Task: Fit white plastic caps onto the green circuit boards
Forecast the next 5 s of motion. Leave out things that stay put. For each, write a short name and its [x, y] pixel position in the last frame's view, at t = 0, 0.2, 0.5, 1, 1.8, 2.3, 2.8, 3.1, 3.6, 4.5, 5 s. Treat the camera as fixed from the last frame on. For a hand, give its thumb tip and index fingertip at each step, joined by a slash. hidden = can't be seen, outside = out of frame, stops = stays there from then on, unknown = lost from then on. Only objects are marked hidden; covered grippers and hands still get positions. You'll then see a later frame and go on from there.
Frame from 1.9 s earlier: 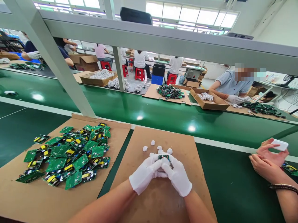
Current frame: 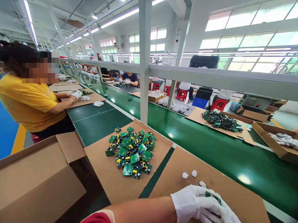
green circuit board: [213, 198] [214, 200] [274, 202] [220, 155] [177, 134] stops
green circuit board: hidden hidden hidden hidden hidden [151, 131] [203, 182] [202, 189] [205, 192] [205, 197] [207, 195]
white plastic cap: [219, 195] [219, 195] [219, 195] [224, 202] hidden hidden hidden hidden hidden hidden hidden
left hand: [221, 209]/[223, 208] [219, 201]/[218, 202] [208, 176]/[206, 177] [202, 151]/[199, 146] [153, 132]/[150, 131] [158, 126]/[156, 125] [203, 172]/[204, 181] [202, 179]/[206, 184] [204, 184]/[209, 184] [218, 210]/[214, 195] [216, 204]/[214, 192]

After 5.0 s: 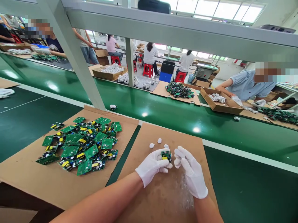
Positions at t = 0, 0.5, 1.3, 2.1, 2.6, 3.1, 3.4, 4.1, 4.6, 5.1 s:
green circuit board: [166, 156] [165, 154] [168, 154] [175, 159] [174, 161] [172, 167] [172, 166] [175, 159] [174, 157] [172, 160]
left hand: [172, 161]/[172, 151] [171, 158]/[171, 146] [169, 155]/[172, 155] [174, 159]/[175, 160] [171, 156]/[172, 159] [167, 157]/[175, 160] [169, 157]/[171, 160] [170, 155]/[171, 164] [171, 157]/[174, 162] [176, 161]/[175, 166]
right hand: [181, 157]/[177, 151] [173, 159]/[173, 156] [170, 162]/[167, 151] [171, 163]/[172, 147] [174, 159]/[171, 146] [170, 161]/[168, 149] [170, 159]/[166, 149] [170, 159]/[165, 150] [171, 157]/[164, 160] [172, 157]/[165, 152]

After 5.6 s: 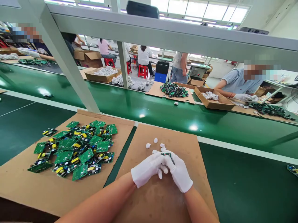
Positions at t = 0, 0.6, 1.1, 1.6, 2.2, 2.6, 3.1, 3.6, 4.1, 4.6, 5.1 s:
green circuit board: [167, 156] [165, 155] [164, 153] [173, 136] [159, 121] [112, 113] stops
green circuit board: hidden hidden hidden hidden hidden [112, 130] [116, 132] [142, 134] [161, 154] stops
white plastic cap: hidden hidden hidden [162, 151] [163, 155] hidden hidden hidden hidden hidden [168, 155]
left hand: [167, 156]/[171, 162] [168, 156]/[169, 161] [168, 154]/[170, 156] [158, 129]/[156, 126] [156, 121]/[153, 118] [114, 131]/[114, 126] [120, 138]/[118, 130] [144, 141]/[144, 128] [161, 154]/[165, 150] [160, 153]/[163, 150] [162, 155]/[165, 151]
right hand: [166, 155]/[161, 150] [166, 156]/[160, 154] [168, 154]/[162, 147] [164, 157]/[160, 146] [164, 157]/[164, 157] [170, 148]/[169, 152] [173, 147]/[173, 144] [173, 149]/[170, 148] [175, 151]/[172, 149] [170, 156]/[170, 154] [170, 155]/[169, 152]

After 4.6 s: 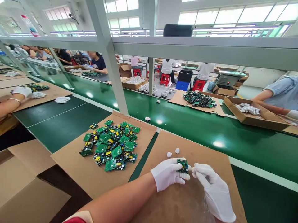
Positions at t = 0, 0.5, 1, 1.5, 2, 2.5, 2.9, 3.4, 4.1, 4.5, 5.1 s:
green circuit board: [183, 165] [184, 167] [184, 165] [184, 168] [182, 167] [184, 168] [186, 168] [190, 170] [186, 177] [188, 180] [185, 171]
left hand: [184, 165]/[187, 162] [187, 167]/[190, 164] [190, 169]/[190, 163] [189, 175]/[189, 161] [191, 170]/[192, 172] [194, 173]/[189, 173] [192, 170]/[191, 173] [190, 168]/[193, 174] [188, 170]/[190, 174] [189, 173]/[195, 176] [195, 176]/[198, 180]
right hand: [196, 172]/[196, 170] [196, 170]/[195, 166] [194, 173]/[194, 170] [192, 173]/[189, 171] [187, 174]/[183, 164] [186, 174]/[183, 169] [186, 175]/[188, 158] [189, 172]/[186, 161] [189, 171]/[184, 159] [189, 171]/[185, 159] [192, 169]/[183, 163]

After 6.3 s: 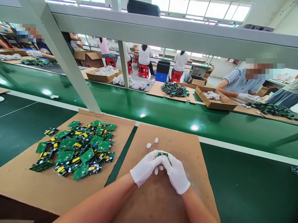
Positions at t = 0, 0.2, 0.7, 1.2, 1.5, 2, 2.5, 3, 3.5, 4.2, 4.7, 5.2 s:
green circuit board: [163, 155] [164, 155] [164, 156] [163, 156] [162, 156] [157, 148] [152, 122] [138, 120] stops
green circuit board: hidden hidden hidden hidden hidden hidden hidden hidden hidden [158, 147] [160, 152] [161, 152]
white plastic cap: hidden hidden hidden hidden hidden [159, 154] hidden hidden hidden hidden hidden [167, 155]
left hand: [167, 157]/[171, 162] [166, 156]/[169, 161] [164, 153]/[164, 163] [166, 155]/[168, 160] [168, 157]/[168, 160] [155, 138]/[157, 139] [156, 120]/[153, 117] [124, 123]/[122, 122] [117, 125]/[113, 123] [156, 140]/[161, 143] [157, 145]/[162, 148] [162, 152]/[164, 149]
right hand: [162, 158]/[158, 154] [168, 155]/[159, 154] [166, 157]/[161, 152] [165, 157]/[160, 152] [166, 155]/[159, 151] [164, 159]/[162, 148] [162, 157]/[160, 155] [168, 151]/[167, 159] [167, 153]/[166, 152] [176, 150]/[170, 152] [175, 154]/[169, 154] [170, 159]/[169, 152]

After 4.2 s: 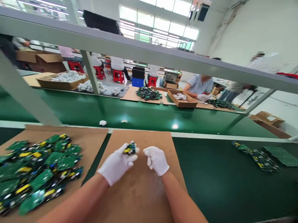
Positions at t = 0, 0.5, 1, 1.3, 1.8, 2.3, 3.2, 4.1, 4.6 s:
green circuit board: [130, 149] [133, 153] [134, 153] [134, 154] [136, 156] [133, 156] [138, 156] [137, 162] [137, 158]
white plastic cap: hidden hidden [140, 154] [139, 154] hidden hidden [139, 160] hidden hidden
left hand: [128, 142]/[134, 144] [130, 148]/[136, 149] [135, 153]/[138, 150] [136, 153]/[140, 150] [138, 158]/[141, 150] [139, 154]/[142, 156] [135, 153]/[142, 156] [137, 156]/[142, 157] [142, 161]/[147, 154]
right hand: [148, 148]/[143, 151] [146, 151]/[143, 153] [143, 157]/[141, 152] [143, 157]/[140, 151] [142, 158]/[138, 156] [139, 160]/[135, 158] [138, 159]/[139, 149] [139, 157]/[138, 149] [139, 156]/[135, 154]

